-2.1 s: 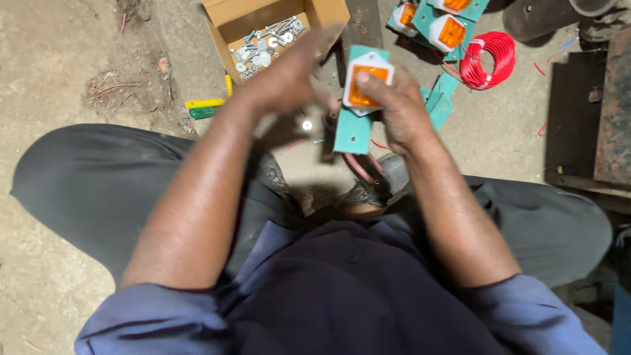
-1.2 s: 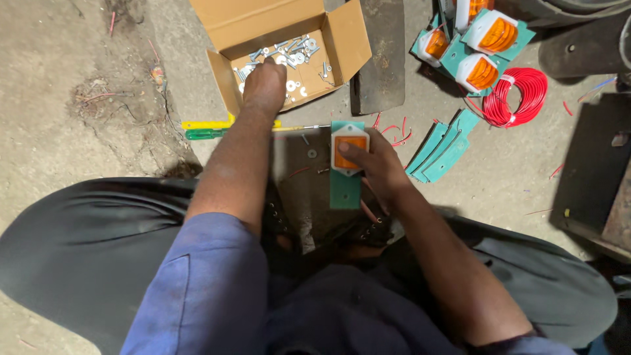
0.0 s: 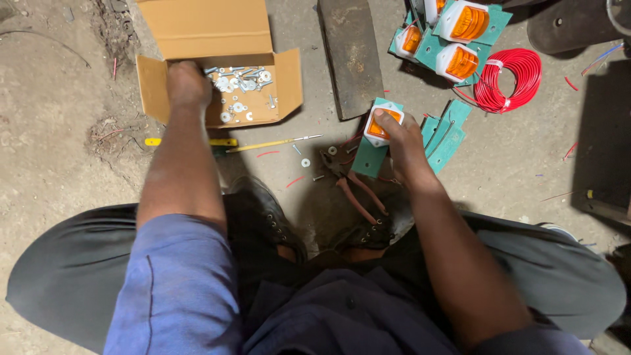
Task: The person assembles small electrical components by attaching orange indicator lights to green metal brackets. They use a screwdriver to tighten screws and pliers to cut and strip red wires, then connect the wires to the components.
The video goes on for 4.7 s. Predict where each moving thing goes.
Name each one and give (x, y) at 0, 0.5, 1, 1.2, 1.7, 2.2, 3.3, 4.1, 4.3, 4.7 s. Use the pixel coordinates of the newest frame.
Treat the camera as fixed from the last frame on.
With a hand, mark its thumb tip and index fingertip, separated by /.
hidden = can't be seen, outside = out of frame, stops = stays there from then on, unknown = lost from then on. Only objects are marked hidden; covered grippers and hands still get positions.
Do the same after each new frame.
orange indicator light on green bracket: (381, 130) (376, 129) (365, 147) (358, 158) (366, 150) (363, 150) (328, 173) (329, 166) (330, 167) (325, 174)
yellow T-handle socket wrench: (160, 142) (160, 142) (160, 142) (160, 142) (183, 149) (193, 166) (201, 186) stops
dark rectangular block: (351, 57) (351, 57) (350, 64) (345, 80) (337, 104) stops
left hand: (209, 77)/(204, 72) (276, 84)/(267, 87) (346, 109)/(334, 105) (336, 116)/(323, 110) (221, 160)/(217, 141) (234, 169)/(236, 154) (289, 155)/(279, 158) (309, 150)/(299, 154) (311, 151)/(299, 148) (312, 153)/(307, 147)
right hand: (382, 112)/(377, 111) (376, 112)/(386, 100) (360, 133)/(361, 112) (354, 143)/(362, 122) (362, 131)/(354, 136) (358, 133)/(353, 134) (324, 171)/(324, 139) (326, 161)/(328, 129) (325, 161)/(327, 132) (317, 170)/(323, 136)

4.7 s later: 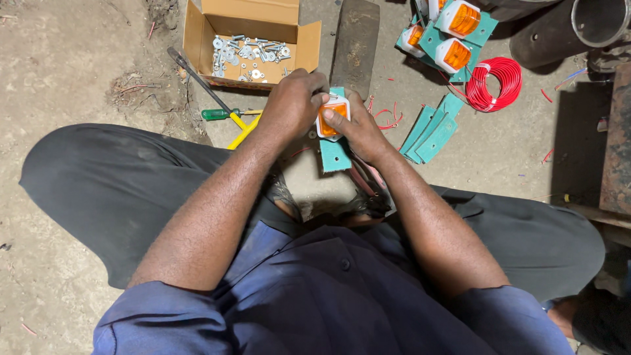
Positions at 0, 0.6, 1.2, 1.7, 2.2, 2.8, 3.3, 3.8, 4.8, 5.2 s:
orange indicator light on green bracket: (333, 122) (332, 110) (332, 115) (333, 105) (339, 106) (343, 100) (344, 96) (337, 85) (317, 85) (316, 109)
left hand: (325, 97)/(321, 92) (341, 93)/(342, 91) (341, 89)/(344, 86) (337, 84)/(327, 59) (347, 88)/(345, 74) (354, 105)/(348, 74) (355, 105)/(352, 80) (341, 84)/(343, 66) (327, 90)/(317, 62) (326, 115)/(323, 95)
right hand: (329, 111)/(334, 93) (352, 92)/(339, 84) (342, 95)/(347, 77) (365, 97)/(371, 73) (324, 132)/(359, 68) (327, 128)/(360, 63) (329, 124)/(363, 61) (351, 111)/(363, 64) (359, 128)/(353, 129) (376, 119)/(375, 104)

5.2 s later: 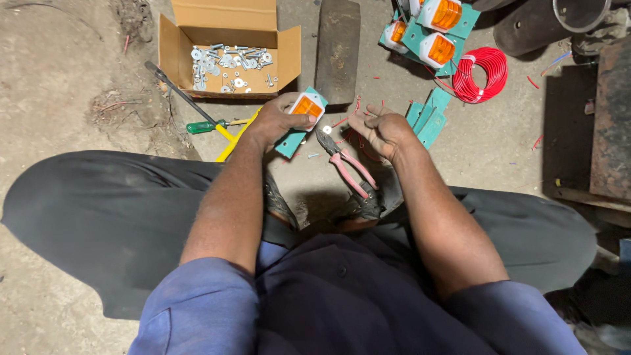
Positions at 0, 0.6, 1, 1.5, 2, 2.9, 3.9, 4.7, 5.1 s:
pink-handled pliers: (342, 161) (342, 161) (342, 161) (342, 161) (342, 161) (342, 161) (342, 161) (368, 126) (383, 77)
left hand: (314, 122)/(310, 101) (319, 115)/(313, 103) (322, 114)/(316, 100) (321, 113)/(318, 104) (321, 115)/(316, 101) (322, 111)/(318, 96) (322, 107)/(319, 100) stops
right hand: (365, 120)/(363, 104) (361, 93)/(364, 68) (346, 73)/(356, 51) (341, 83)/(348, 79) (349, 89)/(356, 87) (327, 91)/(324, 91) (340, 91)/(351, 98) (367, 148)/(371, 131) (376, 100)/(375, 91)

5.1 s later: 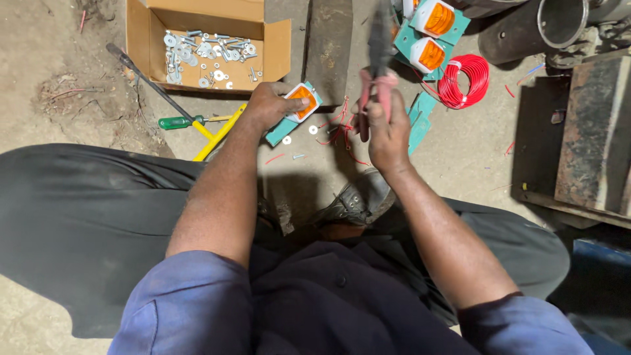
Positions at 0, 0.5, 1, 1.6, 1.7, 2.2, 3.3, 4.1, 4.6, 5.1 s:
orange indicator light on green bracket: (298, 107) (299, 107) (300, 107) (301, 106) (302, 106) (300, 108) (299, 108) (300, 107) (308, 95) (344, 126)
pink-handled pliers: (378, 84) (375, 77) (371, 78) (345, 98) (338, 99) (311, 65) (357, 92) (343, 101) (331, 170) (329, 175)
left hand: (307, 104)/(302, 100) (308, 104)/(303, 100) (309, 103)/(303, 100) (308, 101)/(302, 99) (309, 100)/(302, 99) (310, 102)/(304, 102) (306, 102)/(299, 99) (307, 99)/(300, 97) (316, 92)/(310, 79) (285, 112)/(281, 106)
right hand: (371, 108)/(368, 97) (370, 103)/(365, 89) (365, 100)/(358, 104) (345, 112)/(352, 112) (337, 115)/(345, 111) (317, 95)/(321, 84) (364, 117)/(364, 119) (347, 116)/(351, 124) (339, 161)/(350, 159) (337, 116)/(344, 105)

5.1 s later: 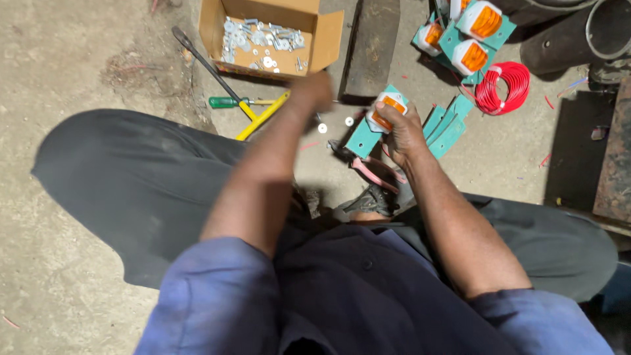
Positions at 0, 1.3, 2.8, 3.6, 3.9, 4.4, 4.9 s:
orange indicator light on green bracket: (384, 116) (374, 127) (363, 120) (363, 97) (362, 97) (369, 95) (370, 97)
green-handled screwdriver: (264, 102) (275, 115) (250, 125) (328, 150) (327, 156) (349, 137) (348, 138)
yellow T-handle socket wrench: (233, 95) (231, 94) (273, 120) stops
left hand: (324, 103)/(320, 97) (237, 128)/(236, 125) (211, 144)/(210, 130) (291, 201)/(284, 174) (283, 186)/(296, 185) (303, 171)/(299, 162) (295, 160)/(296, 159)
right hand: (378, 105)/(385, 97) (357, 127)/(376, 106) (345, 118)/(364, 102) (344, 97)/(364, 77) (342, 96)/(364, 77) (350, 90)/(376, 76) (351, 91)/(374, 77)

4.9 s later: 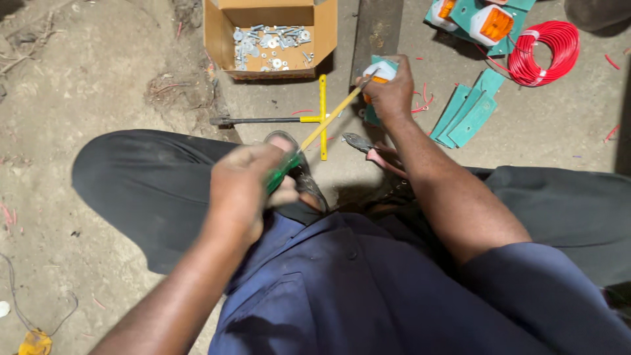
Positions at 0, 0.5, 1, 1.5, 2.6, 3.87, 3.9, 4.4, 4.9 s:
orange indicator light on green bracket: (378, 84) (373, 80) (377, 73) (379, 69) (357, 104) stops
green-handled screwdriver: (317, 131) (317, 135) (308, 111) (323, 137) (317, 129) (316, 121) (313, 118) (317, 130) (317, 138)
left hand: (284, 157)/(288, 155) (283, 163)/(281, 158) (281, 158)/(277, 127) (289, 167)/(287, 147) (285, 148)/(283, 144) (286, 149)/(284, 142) (285, 147)/(283, 139) (294, 160)/(294, 156) (295, 163)/(297, 160)
right hand: (357, 81)/(380, 63) (353, 78)/(376, 60) (357, 69)/(381, 50) (356, 70)/(382, 47) (343, 106)/(355, 84) (342, 102)/(358, 81) stops

